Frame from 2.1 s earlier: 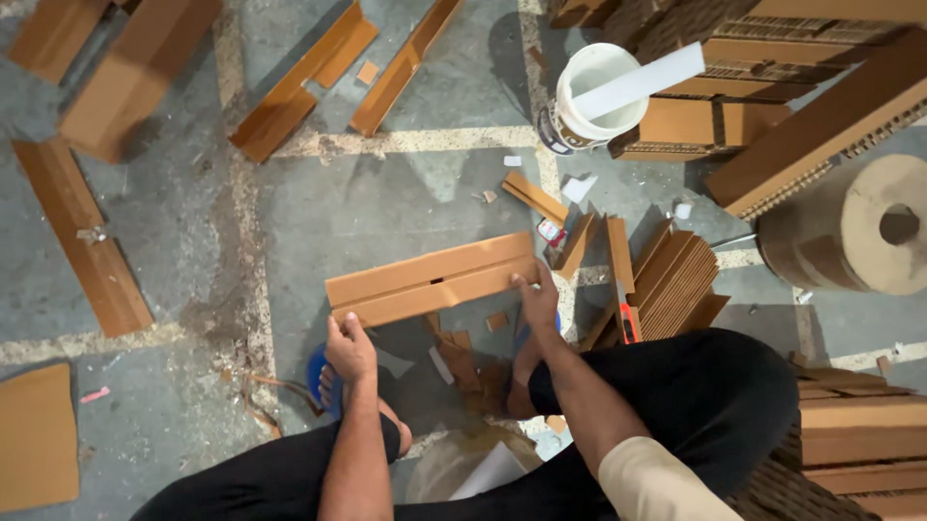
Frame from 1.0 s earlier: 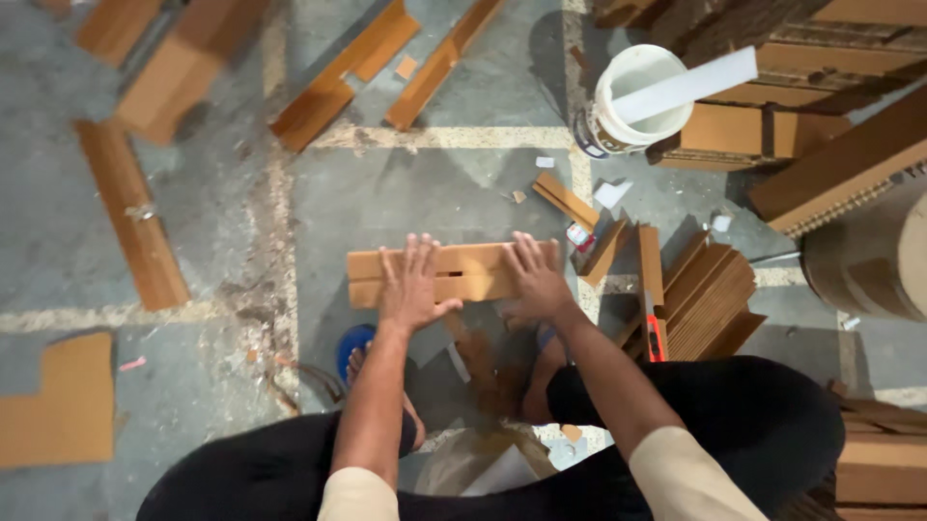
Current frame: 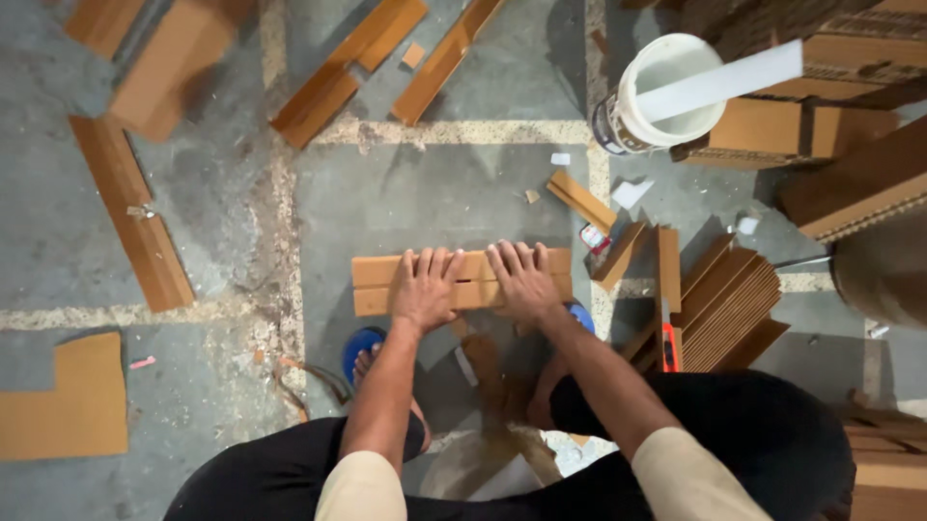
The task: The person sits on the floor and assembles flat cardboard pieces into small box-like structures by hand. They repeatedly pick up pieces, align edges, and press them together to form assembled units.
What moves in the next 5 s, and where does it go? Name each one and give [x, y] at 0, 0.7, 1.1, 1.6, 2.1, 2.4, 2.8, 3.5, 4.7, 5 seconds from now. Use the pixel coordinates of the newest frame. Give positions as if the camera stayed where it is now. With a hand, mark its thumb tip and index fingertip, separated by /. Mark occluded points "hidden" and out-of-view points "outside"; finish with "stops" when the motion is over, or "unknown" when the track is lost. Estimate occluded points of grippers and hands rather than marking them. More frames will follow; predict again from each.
left hand: [453, 317]/[457, 253] [393, 295]/[398, 256] [396, 310]/[398, 255] [430, 316]/[432, 253] [375, 304]/[377, 253] [378, 314]/[378, 258] [445, 313]/[445, 247] [392, 298]/[399, 241] [458, 323]/[476, 268] [465, 313]/[478, 270]
right hand: [496, 309]/[493, 249] [491, 311]/[490, 252] [489, 307]/[488, 248] [492, 311]/[485, 253] [520, 307]/[519, 245] [516, 309]/[517, 249] [476, 308]/[475, 245] [540, 297]/[552, 232] [511, 245]/[514, 248] [506, 254]/[514, 252]

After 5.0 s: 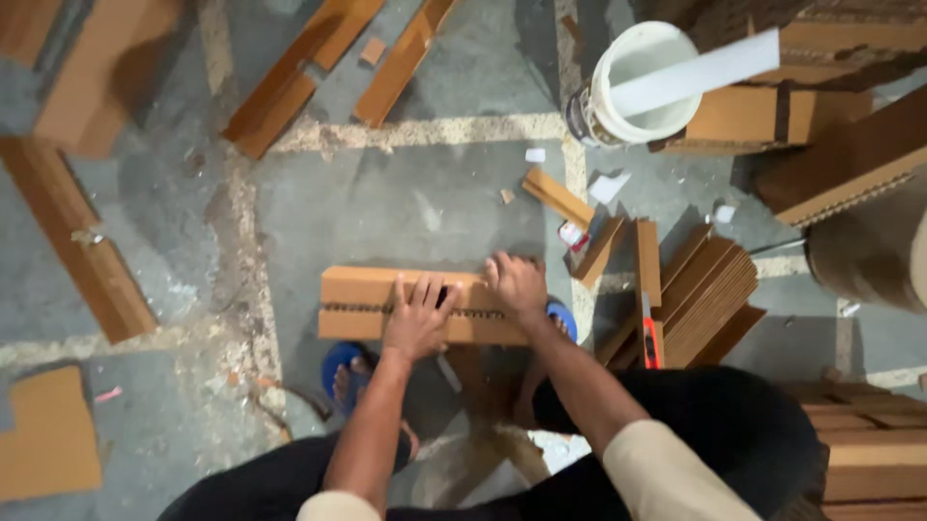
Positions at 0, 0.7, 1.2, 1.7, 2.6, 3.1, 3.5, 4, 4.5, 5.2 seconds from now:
brown honeycomb cardboard block: [432, 305] [438, 308] [483, 303] [472, 368] [470, 353] [473, 349] [384, 284] [400, 286] stops
left hand: [446, 324]/[457, 281] [460, 341]/[483, 278] [468, 363]/[394, 283] [467, 368]/[387, 325] [456, 357]/[389, 299] [461, 359]/[383, 309] [441, 297]/[443, 271] [449, 332]/[457, 290] [423, 325]/[424, 272] [412, 291]/[420, 257]
right hand: [486, 263]/[494, 260] [505, 256]/[515, 234] [609, 271]/[571, 226] [532, 431]/[521, 301] [535, 450]/[537, 304] [534, 399]/[540, 279] [520, 281]/[518, 225] [501, 324]/[523, 244] [495, 321]/[495, 277] [478, 309]/[478, 280]

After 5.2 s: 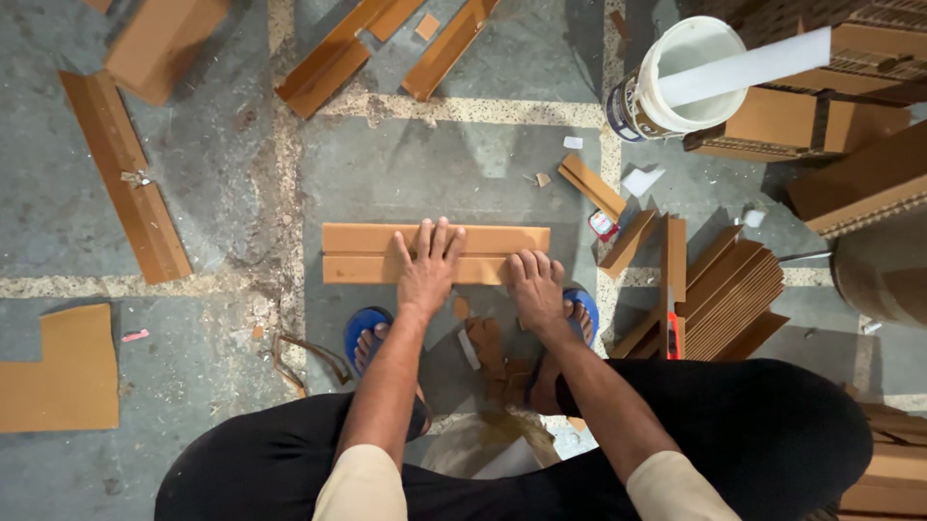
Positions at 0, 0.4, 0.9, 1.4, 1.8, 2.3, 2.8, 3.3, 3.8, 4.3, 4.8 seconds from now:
brown honeycomb cardboard block: [436, 255] [439, 255] [436, 255] [434, 243] [422, 247] [434, 256] [450, 264] [442, 267] [445, 260] [443, 261] [450, 267]
left hand: [449, 261]/[460, 227] [446, 269]/[462, 230] [450, 267]/[463, 237] [452, 258]/[464, 225] [368, 220]/[328, 198] [314, 233]/[310, 231] [349, 250]/[342, 265] [484, 306]/[486, 239] [477, 302]/[484, 234] stops
right hand: [511, 285]/[514, 255] [503, 299]/[508, 251] [496, 291]/[497, 229] [479, 242]/[496, 218] [476, 243]/[494, 214] [511, 240]/[535, 211] [561, 247]/[554, 259] [497, 218]/[507, 203] [494, 222]/[499, 212] [519, 226]/[523, 217] [495, 235]/[499, 216]

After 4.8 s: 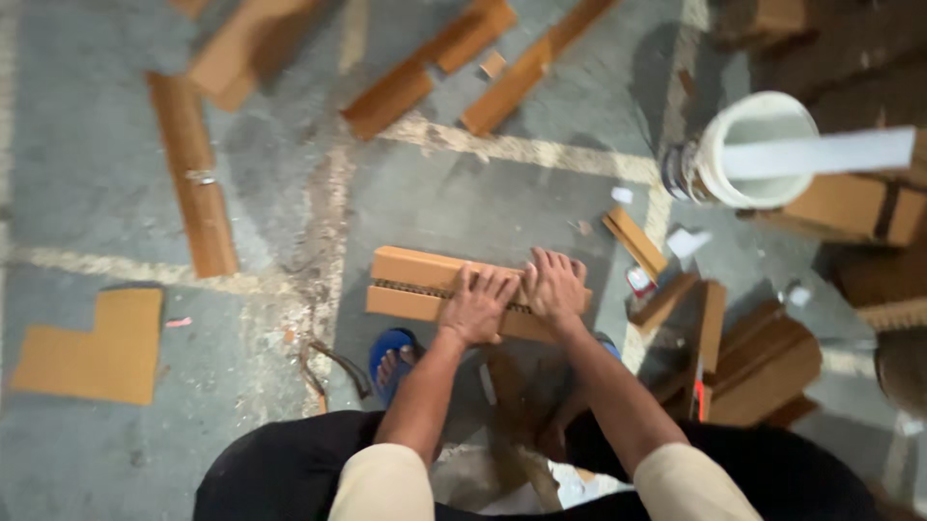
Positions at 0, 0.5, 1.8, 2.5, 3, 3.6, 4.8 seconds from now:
brown honeycomb cardboard block: [478, 295] [480, 296] [487, 291] [499, 290] [497, 296] [501, 293] [507, 292]
left hand: [498, 337]/[515, 274] [494, 253]/[488, 230] [387, 247]/[379, 253] [461, 293]/[434, 252] [499, 309]/[481, 254] [455, 293]/[437, 253] [465, 272]/[443, 255]
right hand: [528, 271]/[534, 252] [507, 336]/[524, 279] [575, 281]/[602, 276] [550, 302]/[586, 265] [517, 329]/[528, 264] [552, 329]/[569, 270] [559, 284]/[581, 257]

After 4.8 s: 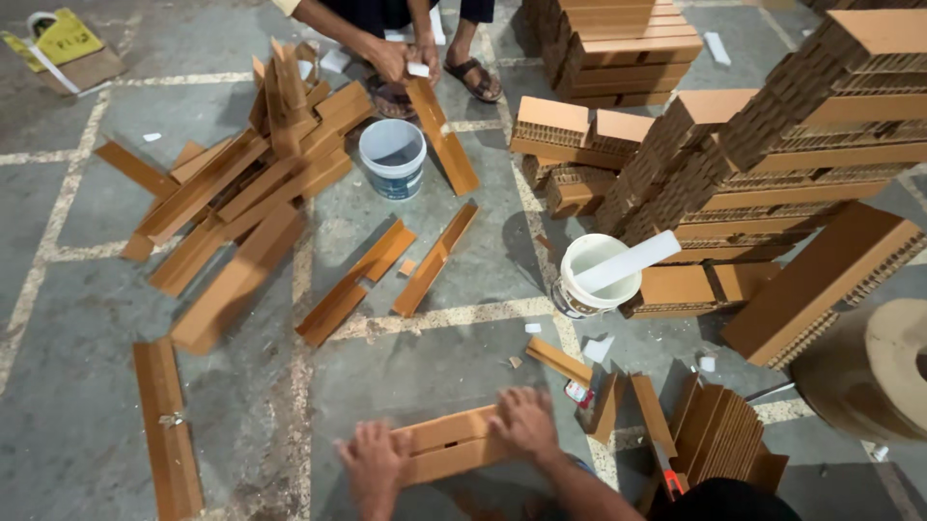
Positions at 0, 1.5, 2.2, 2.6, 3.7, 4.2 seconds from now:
brown honeycomb cardboard block: [448, 443] [434, 459] [433, 453] [433, 449] [445, 452] [441, 455]
left hand: [407, 437]/[384, 427] [437, 487]/[407, 426] [436, 489]/[409, 426] [388, 471]/[364, 433] [443, 438]/[423, 414] [352, 449]/[338, 450]
right hand: [488, 419]/[499, 389] [464, 486]/[457, 418] [466, 477]/[457, 411] [491, 467]/[485, 404] [452, 430]/[457, 401] [510, 411]/[521, 392]

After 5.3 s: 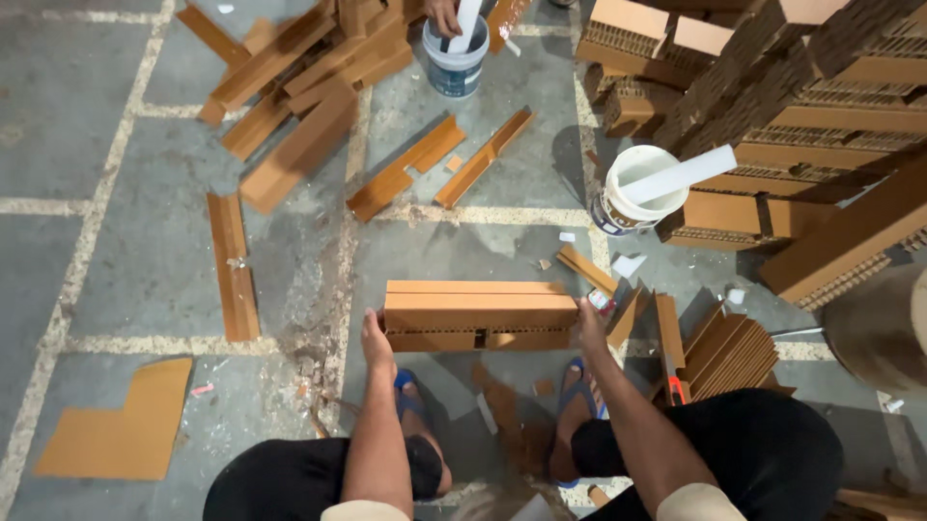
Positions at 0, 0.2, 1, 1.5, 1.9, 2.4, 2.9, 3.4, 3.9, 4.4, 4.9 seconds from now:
brown honeycomb cardboard block: [479, 316] [480, 335] [473, 345] [481, 326] [483, 343] [485, 347] [599, 280] outside outside outside outside
left hand: [365, 309]/[387, 302] [375, 305]/[373, 312] [391, 317]/[390, 334] [364, 222]/[338, 209] [484, 315]/[452, 242] [427, 211]/[385, 168] [596, 255]/[569, 192] [576, 331]/[587, 264] [534, 243]/[522, 199] [496, 242]/[484, 201] [468, 251]/[457, 209]
right hand: [585, 289]/[568, 289] [574, 298]/[566, 310] [553, 318]/[564, 324] [537, 328]/[564, 304] [494, 373]/[499, 317] [505, 347]/[493, 326] [622, 342]/[585, 331] outside outside outside outside/[926, 506]

